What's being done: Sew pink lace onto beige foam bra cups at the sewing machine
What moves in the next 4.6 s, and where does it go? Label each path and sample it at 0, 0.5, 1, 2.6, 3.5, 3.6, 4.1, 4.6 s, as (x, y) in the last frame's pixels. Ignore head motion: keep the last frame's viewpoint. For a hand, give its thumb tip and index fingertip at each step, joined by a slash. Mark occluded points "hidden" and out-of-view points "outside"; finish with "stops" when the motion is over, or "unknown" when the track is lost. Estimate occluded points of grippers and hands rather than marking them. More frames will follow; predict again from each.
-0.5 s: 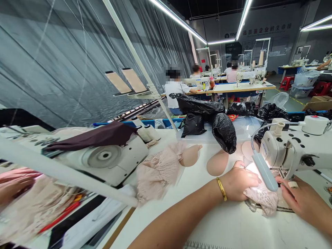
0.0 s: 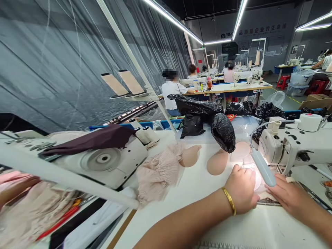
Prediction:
lace-covered foam bra cup: (261, 184) (269, 187) (269, 190) (264, 186) stops
left hand: (259, 199)/(252, 185) (257, 199)/(262, 194) (253, 195)/(259, 198) (248, 182)/(255, 185) (252, 187)/(254, 189) (251, 187)/(254, 189) (250, 186)/(253, 188) (248, 183)/(252, 186)

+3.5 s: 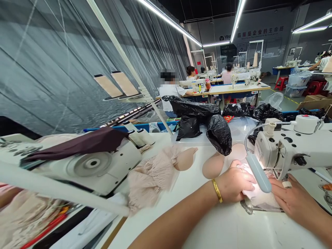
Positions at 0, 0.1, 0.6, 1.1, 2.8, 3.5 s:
lace-covered foam bra cup: (260, 192) (260, 191) (260, 191) (259, 191) (253, 182) (245, 165)
left hand: (249, 192)/(251, 194) (248, 192)/(251, 195) (247, 190)/(251, 193) (245, 188)/(249, 191) (254, 201)/(251, 198) unknown
right hand: (275, 190)/(260, 186) (275, 191)/(260, 185) (276, 190)/(262, 186) (278, 189)/(268, 187) (277, 201)/(267, 201) (276, 190)/(267, 190)

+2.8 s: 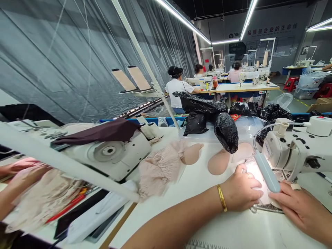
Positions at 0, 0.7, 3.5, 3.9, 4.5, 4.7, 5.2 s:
lace-covered foam bra cup: (258, 181) (250, 164) hidden outside outside outside outside
pink lace piece: hidden hidden (163, 173) (183, 194) outside outside (256, 241)
small metal thread snips: hidden hidden hidden hidden (318, 206) (315, 206) (263, 230)
right hand: (282, 202)/(271, 201) (280, 192)/(271, 191) unknown

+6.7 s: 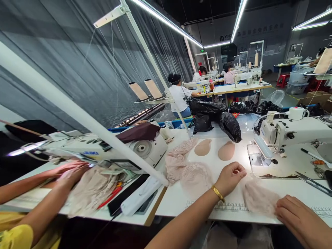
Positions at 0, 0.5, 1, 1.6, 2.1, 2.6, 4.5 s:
pink lace piece: (259, 197) (252, 193) (251, 189) (264, 198) (246, 163) (253, 168) (236, 154)
beige foam bra cup: (226, 151) (226, 151) (232, 151) (247, 196) (249, 168) (256, 171) (254, 157)
left hand: (247, 174)/(245, 177) (243, 168)/(241, 166) (229, 152)/(228, 155) (259, 198)/(258, 172) (251, 180)/(249, 180) (252, 171)/(251, 174) (254, 163)/(259, 163)
right hand: (280, 217)/(276, 220) (256, 173)/(261, 182) (259, 167)/(260, 177) (256, 181)/(255, 187) (264, 174)/(255, 176) (272, 172)/(261, 172) (266, 167)/(263, 168)

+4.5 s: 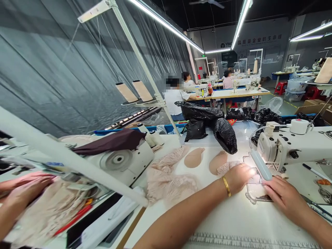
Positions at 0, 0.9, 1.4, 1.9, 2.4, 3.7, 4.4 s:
pink lace piece: (231, 169) (239, 217) (249, 212) (252, 209) (251, 197) (277, 214) (268, 207)
beige foam bra cup: (252, 173) (248, 228) (255, 218) (257, 214) (258, 204) (267, 200) (261, 190)
left hand: (251, 180)/(258, 180) (241, 212)/(247, 200) (238, 203)/(246, 202) (253, 202)/(256, 195) (261, 219)/(267, 211) (262, 211)/(267, 214) (247, 194)/(254, 196)
right hand: (266, 186)/(261, 187) (266, 231)/(258, 210) (266, 223)/(265, 193) (267, 216)/(268, 191) (276, 221)/(269, 200) (274, 185)/(265, 188) (274, 187)/(269, 194)

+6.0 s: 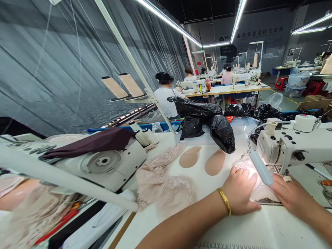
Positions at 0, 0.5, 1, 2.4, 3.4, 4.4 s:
pink lace piece: (262, 188) (267, 189) (263, 187) (264, 187) (245, 168) (238, 166)
beige foam bra cup: (259, 183) (259, 192) (260, 188) (260, 186) (251, 172) (249, 169)
left hand: (261, 210)/(252, 185) (246, 192)/(252, 194) (245, 186)/(255, 187) (248, 187)/(254, 186) (257, 196)/(253, 198) (193, 199)/(203, 185)
right hand: (273, 187)/(264, 190) (280, 192)/(274, 193) (271, 186)/(264, 182) (276, 183)/(272, 177) (273, 195)/(268, 198) unknown

